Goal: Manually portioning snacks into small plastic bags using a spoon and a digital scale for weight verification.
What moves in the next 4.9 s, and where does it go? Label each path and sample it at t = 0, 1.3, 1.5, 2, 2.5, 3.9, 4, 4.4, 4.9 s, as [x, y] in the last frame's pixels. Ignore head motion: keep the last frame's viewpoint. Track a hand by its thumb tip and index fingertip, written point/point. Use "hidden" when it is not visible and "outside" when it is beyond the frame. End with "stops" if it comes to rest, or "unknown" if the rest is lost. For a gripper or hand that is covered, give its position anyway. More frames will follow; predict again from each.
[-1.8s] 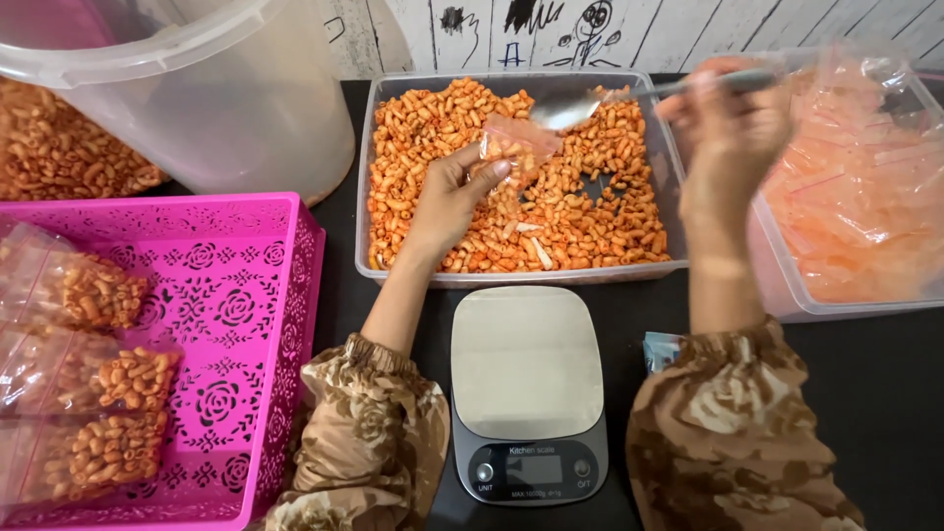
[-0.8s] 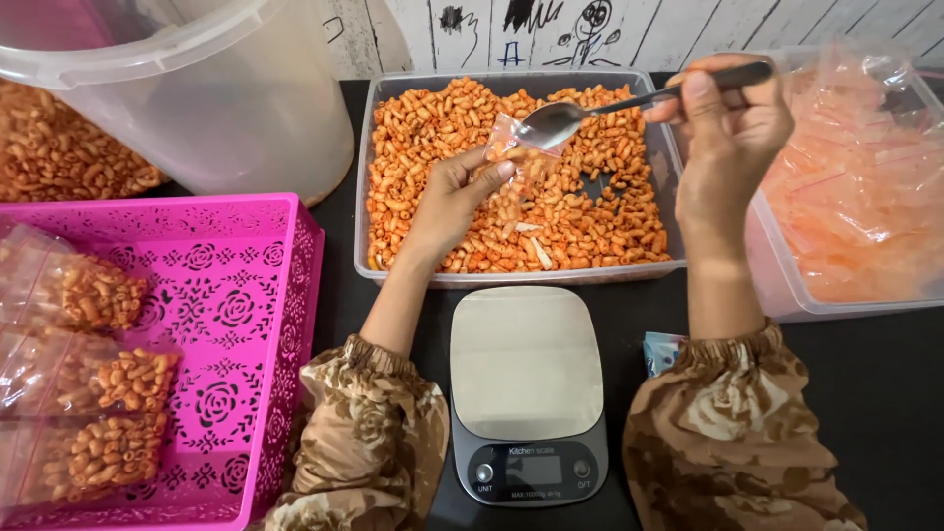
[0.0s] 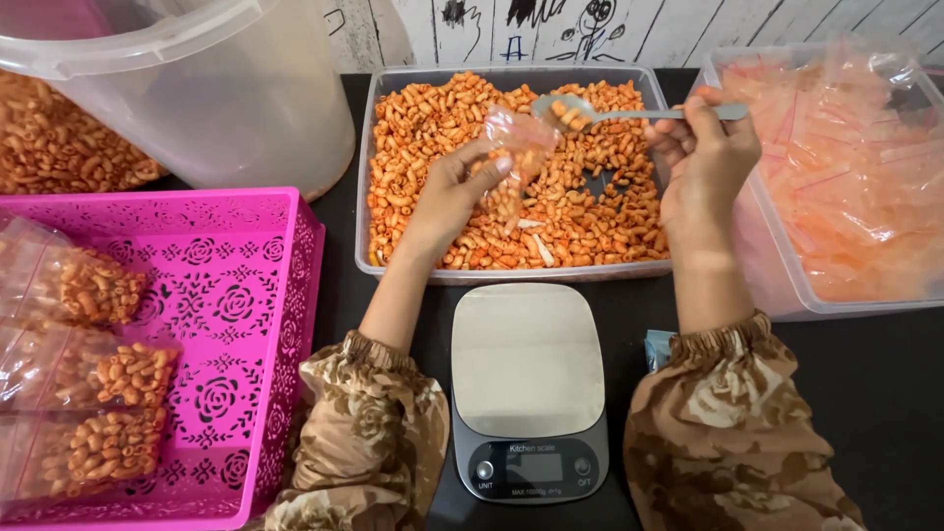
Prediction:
metal spoon: [640, 114] [556, 194] stops
small clear zip bag: [516, 153] [579, 303] [574, 353] [537, 422] [528, 400] [526, 392] stops
left hand: [510, 164]/[521, 148] [585, 368]/[561, 291] [593, 425]/[566, 354] [519, 403]/[515, 366] [490, 371]/[501, 365] [485, 361]/[505, 334] stops
right hand: [690, 99]/[695, 95] [568, 354]/[601, 307] [573, 379]/[588, 344] [557, 376]/[554, 353] [544, 365]/[530, 357] [548, 332]/[542, 312] [547, 331]/[541, 311] [543, 330]/[538, 311] [540, 334]/[533, 312]

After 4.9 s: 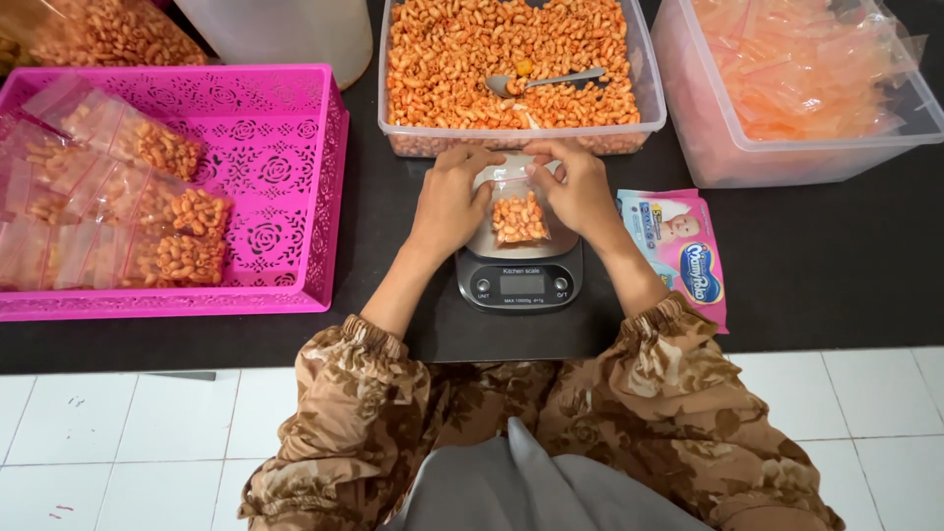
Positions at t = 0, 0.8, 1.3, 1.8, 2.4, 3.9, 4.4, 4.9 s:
small clear zip bag: [518, 208] [508, 140] [510, 165] [513, 183] [520, 202] [517, 203] [478, 181] [252, 128]
left hand: [492, 185]/[504, 160] [515, 184]/[494, 133] [507, 177]/[498, 151] [504, 173]/[500, 152] [506, 169]/[508, 163] [503, 178]/[514, 157] [475, 168]/[481, 145] [212, 111]/[212, 106]
right hand: [530, 170]/[524, 149] [515, 175]/[519, 142] [509, 190]/[516, 152] [522, 176]/[525, 149] [531, 168]/[529, 158] [541, 158]/[542, 139] [484, 158]/[485, 145] [259, 86]/[247, 76]

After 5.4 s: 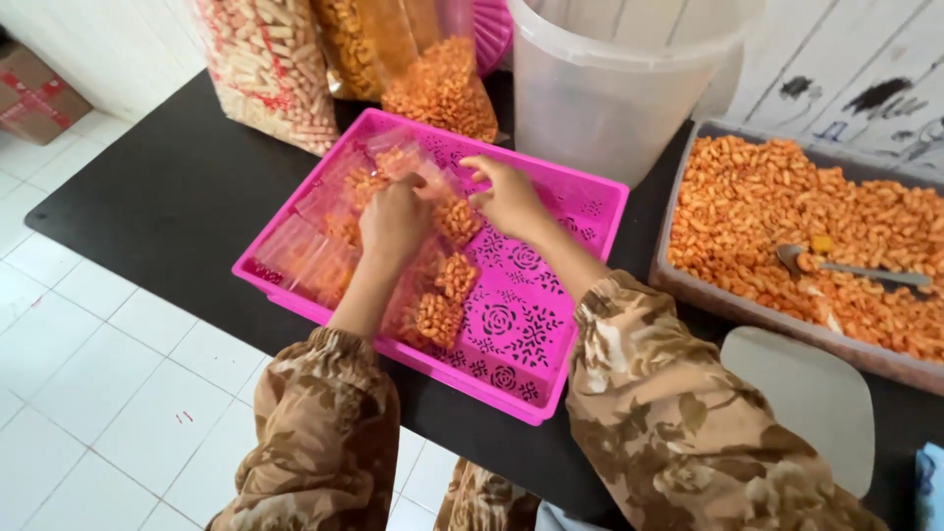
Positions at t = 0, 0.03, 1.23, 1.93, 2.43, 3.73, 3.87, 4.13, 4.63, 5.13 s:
metal spoon: [853, 270] [853, 270] [853, 270] [853, 270] [853, 270] hidden hidden hidden [846, 268] outside
small clear zip bag: [440, 204] [443, 204] hidden hidden [493, 203] stops
small clear zip bag: hidden hidden outside outside [926, 224] [889, 248] [880, 251] [863, 251] [831, 206] [821, 209]
left hand: [423, 205]/[423, 189] [421, 205]/[421, 188] outside outside [918, 255]/[916, 189] [910, 290]/[923, 200] [898, 293]/[921, 231] [868, 282]/[901, 238] [853, 219]/[871, 179] [841, 226]/[853, 189]
right hand: [473, 200]/[460, 160] [473, 203]/[460, 163] outside outside outside [910, 248]/[898, 246] [902, 253]/[892, 250] [887, 257]/[871, 247] [898, 285]/[874, 269] outside

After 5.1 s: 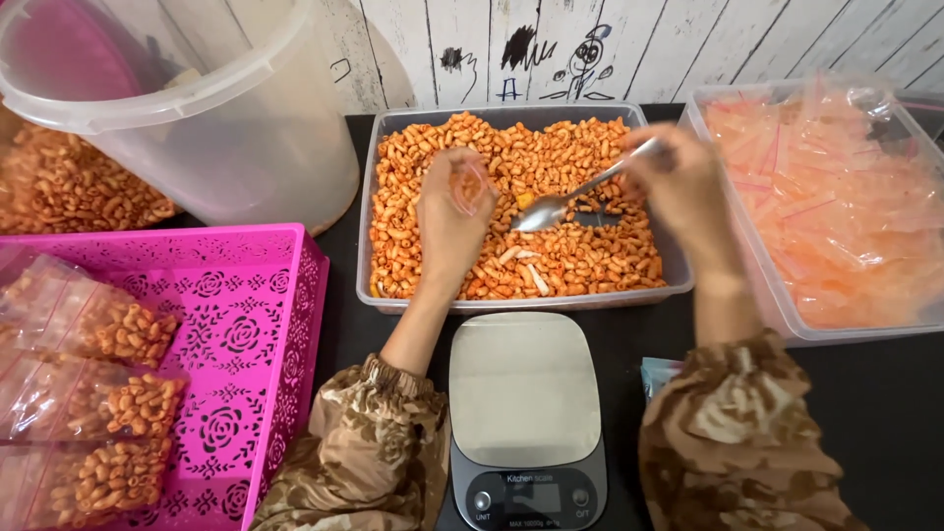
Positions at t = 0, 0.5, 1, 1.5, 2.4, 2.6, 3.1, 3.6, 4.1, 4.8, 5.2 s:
metal spoon: [586, 186] [593, 208] [601, 171] [573, 173] [614, 165] [583, 171] [663, 127] [606, 173] [595, 198] [572, 220] [572, 220]
small clear zip bag: [470, 186] [493, 205] [496, 207] [497, 207] [494, 201] [500, 207] [492, 197] [500, 219] [511, 222] [503, 216] [529, 181]
left hand: [496, 195]/[483, 159] [504, 220]/[503, 191] [500, 227]/[504, 200] [513, 222]/[511, 188] [499, 218]/[497, 187] [511, 226]/[506, 189] [516, 196]/[492, 171] [520, 187]/[514, 177] [518, 198]/[531, 187] [507, 175]/[490, 155] [540, 214]/[519, 178]
right hand: [614, 159]/[622, 145] [616, 163]/[601, 169] [667, 128]/[657, 120] [615, 152]/[606, 129] [679, 129]/[674, 119] [631, 128]/[626, 120] [731, 87]/[731, 82] [667, 135]/[665, 125] [642, 164]/[649, 145] [510, 217]/[510, 183] [547, 201]/[558, 156]

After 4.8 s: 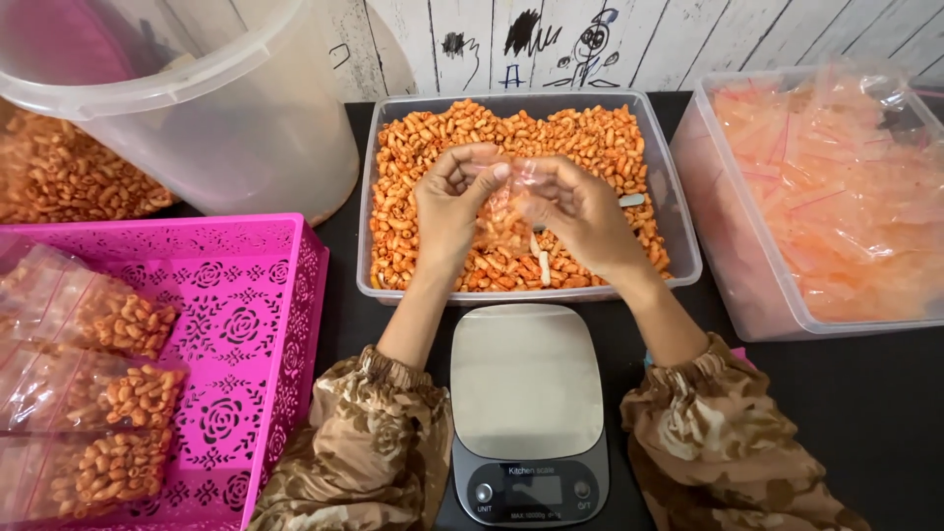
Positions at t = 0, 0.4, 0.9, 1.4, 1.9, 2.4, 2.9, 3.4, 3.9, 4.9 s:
small clear zip bag: [507, 205] [534, 169] [546, 226] [523, 208] [521, 190] [543, 234] [554, 403] [534, 416] [531, 401] [531, 401]
left hand: [512, 162]/[494, 142] [545, 203]/[524, 166] [557, 234]/[551, 206] [545, 244]/[521, 194] [522, 203]/[510, 175] [532, 203]/[528, 184] [537, 368]/[536, 343] [495, 383]/[512, 371] [472, 376]/[499, 334] [487, 354]/[497, 329]
right hand: [515, 206]/[515, 171] [552, 189]/[564, 143] [540, 266]/[559, 206] [538, 231]/[546, 191] [545, 179]/[542, 165] [571, 206]/[573, 189] [589, 367]/[588, 351] [559, 382]/[554, 370] [583, 358]/[564, 340] [568, 335]/[554, 318]

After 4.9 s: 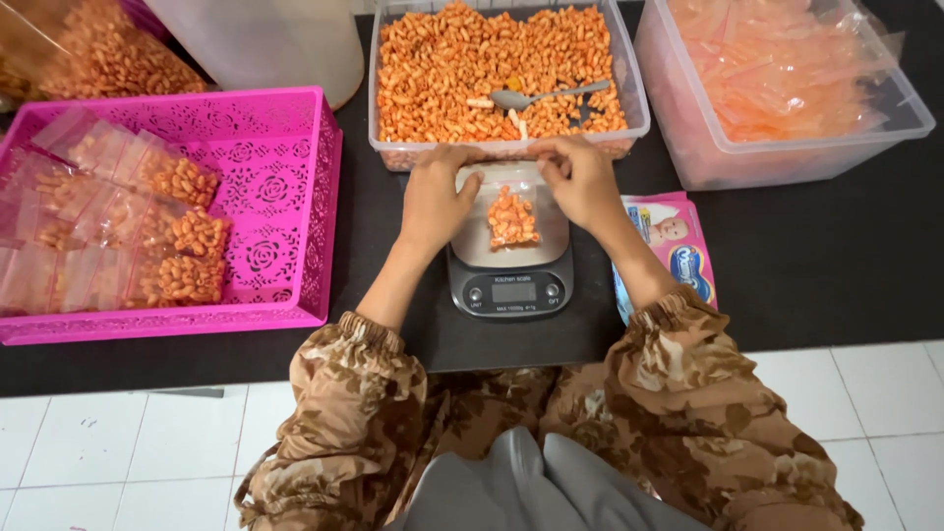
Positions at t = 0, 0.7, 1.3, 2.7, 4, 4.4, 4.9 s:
small clear zip bag: [512, 212] [420, 151] [171, 273] hidden [194, 260] stops
small clear zip bag: hidden hidden hidden [774, 82] [500, 38] [485, 55] [492, 67]
left hand: [476, 178]/[484, 156] [404, 150]/[404, 144] [154, 286]/[142, 246] [737, 89]/[743, 74] [498, 50]/[487, 18] [497, 65]/[500, 38] [509, 97]/[523, 40]
right hand: [540, 166]/[529, 151] [432, 146]/[425, 132] [173, 239]/[124, 232] [799, 97]/[801, 83] [531, 26]/outside [492, 62]/[493, 53] [494, 65]/[494, 66]

